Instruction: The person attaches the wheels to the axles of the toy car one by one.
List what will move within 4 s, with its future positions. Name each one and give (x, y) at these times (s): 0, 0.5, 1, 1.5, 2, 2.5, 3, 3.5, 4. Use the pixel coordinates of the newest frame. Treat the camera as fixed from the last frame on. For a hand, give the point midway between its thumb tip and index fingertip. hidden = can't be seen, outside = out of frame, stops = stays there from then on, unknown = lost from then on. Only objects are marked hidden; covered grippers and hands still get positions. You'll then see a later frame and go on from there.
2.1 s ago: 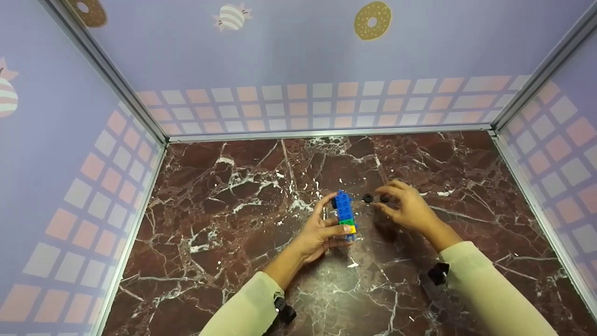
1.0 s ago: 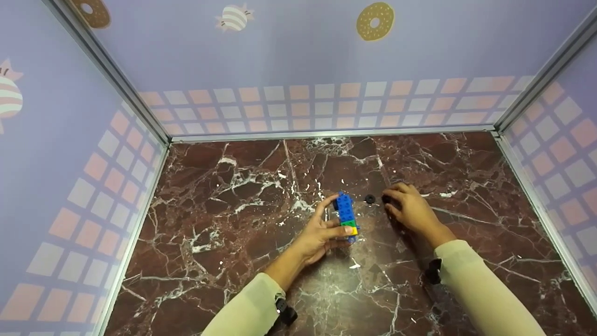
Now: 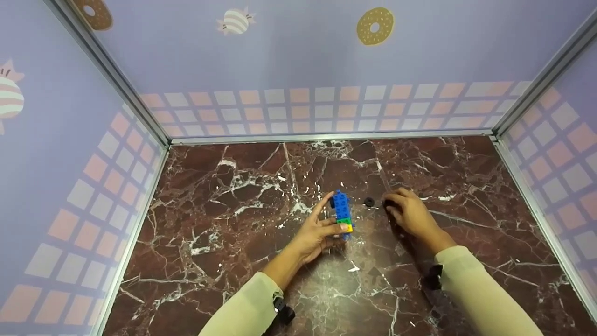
small black toy wheel: (386, 203) (384, 200) (371, 205) (360, 215) (356, 218) stops
right hand: (382, 198) (379, 197) (367, 204) (355, 214) (353, 217) stops

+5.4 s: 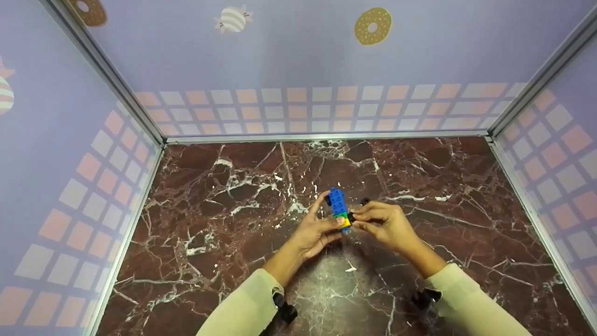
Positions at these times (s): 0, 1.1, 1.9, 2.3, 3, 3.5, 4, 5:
right hand: (350, 219) (347, 217) (361, 206) (365, 203) (363, 201) (360, 200) (362, 203) (365, 200)

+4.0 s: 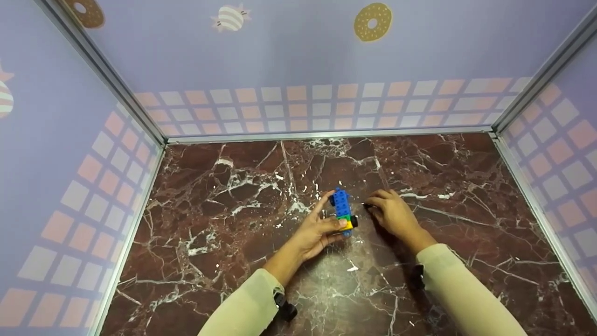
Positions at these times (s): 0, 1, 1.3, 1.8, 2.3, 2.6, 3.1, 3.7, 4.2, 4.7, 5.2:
small black toy wheel: (368, 203) (370, 202) (370, 201) (370, 199) (368, 195) (366, 195) (362, 193) (359, 194) (357, 195) stops
right hand: (364, 202) (367, 199) (367, 198) (365, 196) (364, 193) (363, 192) (358, 190) (355, 191) (353, 192) (351, 195) (350, 196)

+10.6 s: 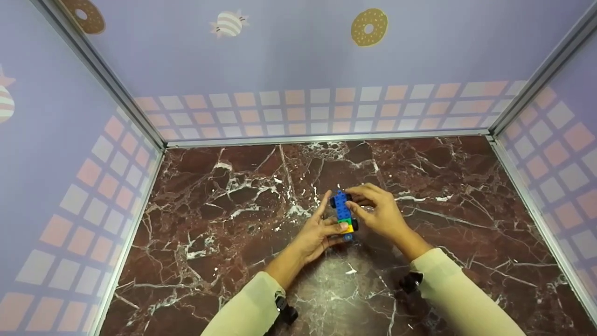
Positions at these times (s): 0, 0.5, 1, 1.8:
right hand: (342, 195) (340, 194) (341, 200) (338, 217)

